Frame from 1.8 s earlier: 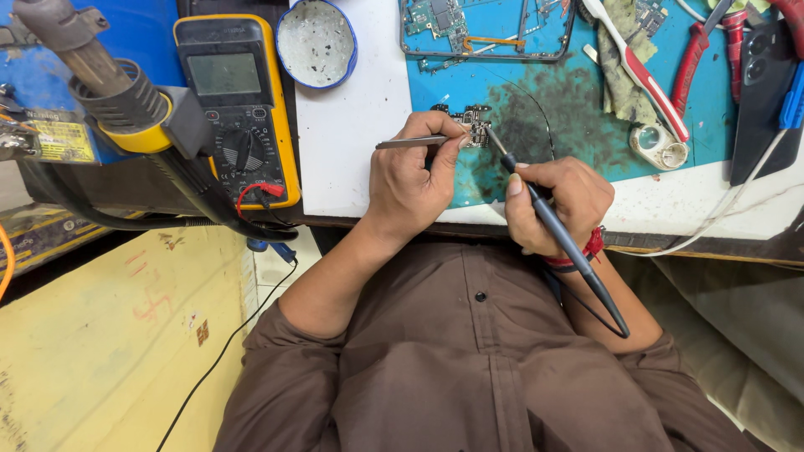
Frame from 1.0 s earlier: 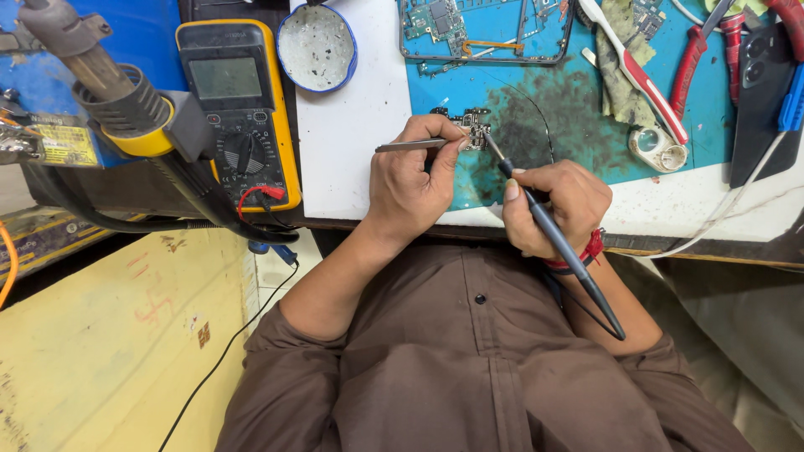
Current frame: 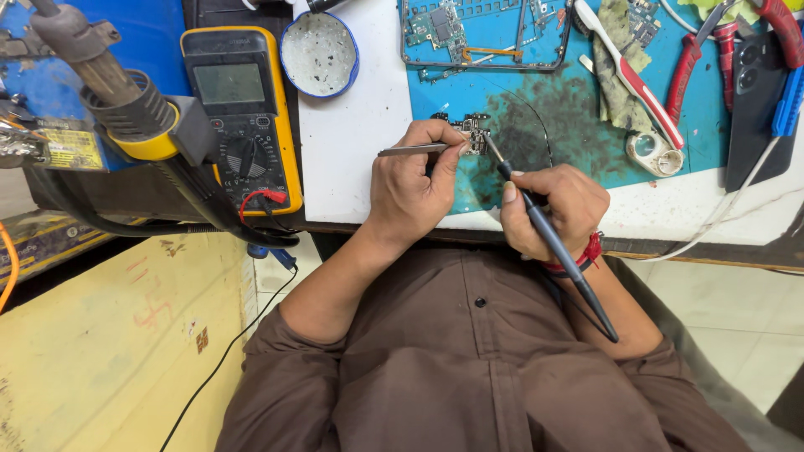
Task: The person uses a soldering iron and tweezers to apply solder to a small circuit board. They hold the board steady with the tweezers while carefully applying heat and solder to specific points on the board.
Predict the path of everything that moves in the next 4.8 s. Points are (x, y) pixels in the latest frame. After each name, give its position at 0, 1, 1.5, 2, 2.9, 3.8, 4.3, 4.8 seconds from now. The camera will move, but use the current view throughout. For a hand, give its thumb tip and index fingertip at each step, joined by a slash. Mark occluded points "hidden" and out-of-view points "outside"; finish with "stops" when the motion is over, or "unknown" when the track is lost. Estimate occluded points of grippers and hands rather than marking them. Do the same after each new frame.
soldering iron: (546, 231) (516, 205) (561, 239) (554, 232) (553, 235) (552, 233) (559, 218) (565, 237)
small black circuit board: (465, 131) (472, 115) stops
right hand: (512, 183)/(522, 179) (482, 172)/(492, 141) (520, 191)/(528, 189) (514, 183)/(523, 180) (513, 183)/(520, 179) (513, 183)/(518, 177) (514, 186)/(539, 169) (507, 182)/(523, 178)

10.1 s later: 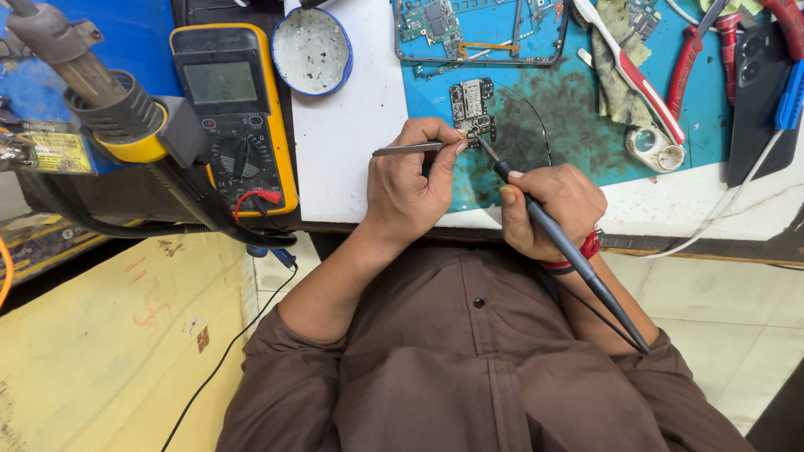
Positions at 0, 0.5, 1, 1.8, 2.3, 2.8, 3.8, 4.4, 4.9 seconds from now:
soldering iron: (559, 237) (560, 238) (565, 230) (561, 231) (561, 232) (562, 230) (563, 231) (566, 231) (510, 180)
right hand: (504, 180)/(518, 178) (508, 179)/(521, 181) (513, 175)/(527, 172) (509, 175)/(523, 173) (511, 174)/(523, 172) (511, 173)/(524, 171) (514, 172)/(527, 171) (516, 172)/(530, 166) (496, 155)/(493, 127)

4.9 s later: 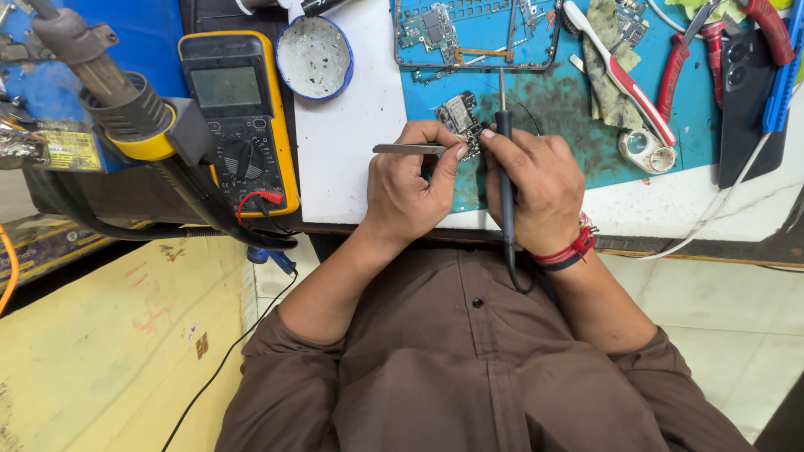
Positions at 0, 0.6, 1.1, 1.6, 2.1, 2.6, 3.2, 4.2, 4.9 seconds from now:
soldering iron: (506, 182) (557, 233) (556, 233) (555, 232) (555, 232) (555, 232) (557, 231) (558, 230) (566, 235)
right hand: (493, 158)/(490, 130) (517, 183)/(524, 179) (512, 182)/(522, 180) (512, 182)/(521, 181) (514, 181)/(523, 180) (515, 181)/(523, 180) (517, 181)/(524, 179) (519, 181)/(525, 176) (523, 178)/(533, 179)

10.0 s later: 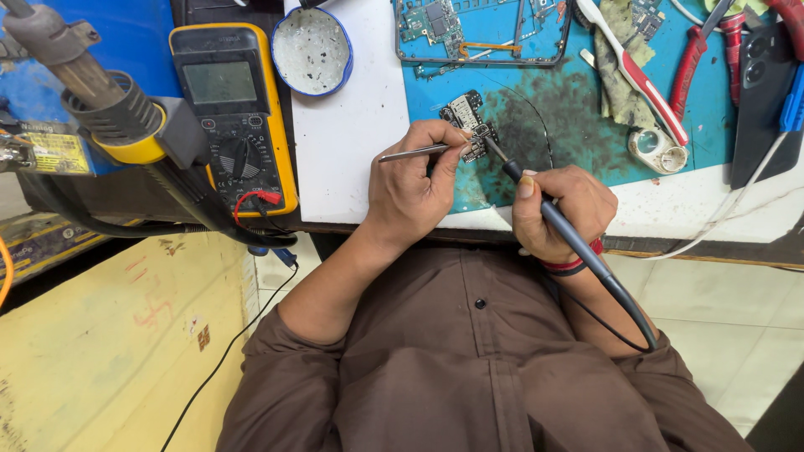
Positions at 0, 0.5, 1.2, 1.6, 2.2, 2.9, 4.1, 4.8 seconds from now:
soldering iron: (569, 234) (569, 234) (573, 236) (570, 235) (573, 233) (573, 234) (553, 185) (587, 232)
metal tweezers: (421, 152) (421, 151) (420, 150) (420, 150) (421, 150) (420, 151) (400, 131) (410, 148)
small black circuit board: (470, 123) (470, 124) (470, 124) (470, 123) (471, 122) (470, 123) (485, 118) (485, 126)
left hand: (463, 143)/(453, 135) (463, 143)/(453, 136) (463, 143)/(453, 135) (464, 143)/(454, 136) (464, 144)/(453, 136) (464, 143)/(454, 136) (449, 128)/(438, 119) (463, 139)/(453, 132)
right hand: (525, 174)/(539, 184) (526, 174)/(537, 183) (529, 175)/(540, 185) (527, 174)/(538, 182) (529, 172)/(540, 183) (534, 173)/(544, 182) (522, 158)/(563, 128) (536, 184)/(545, 179)

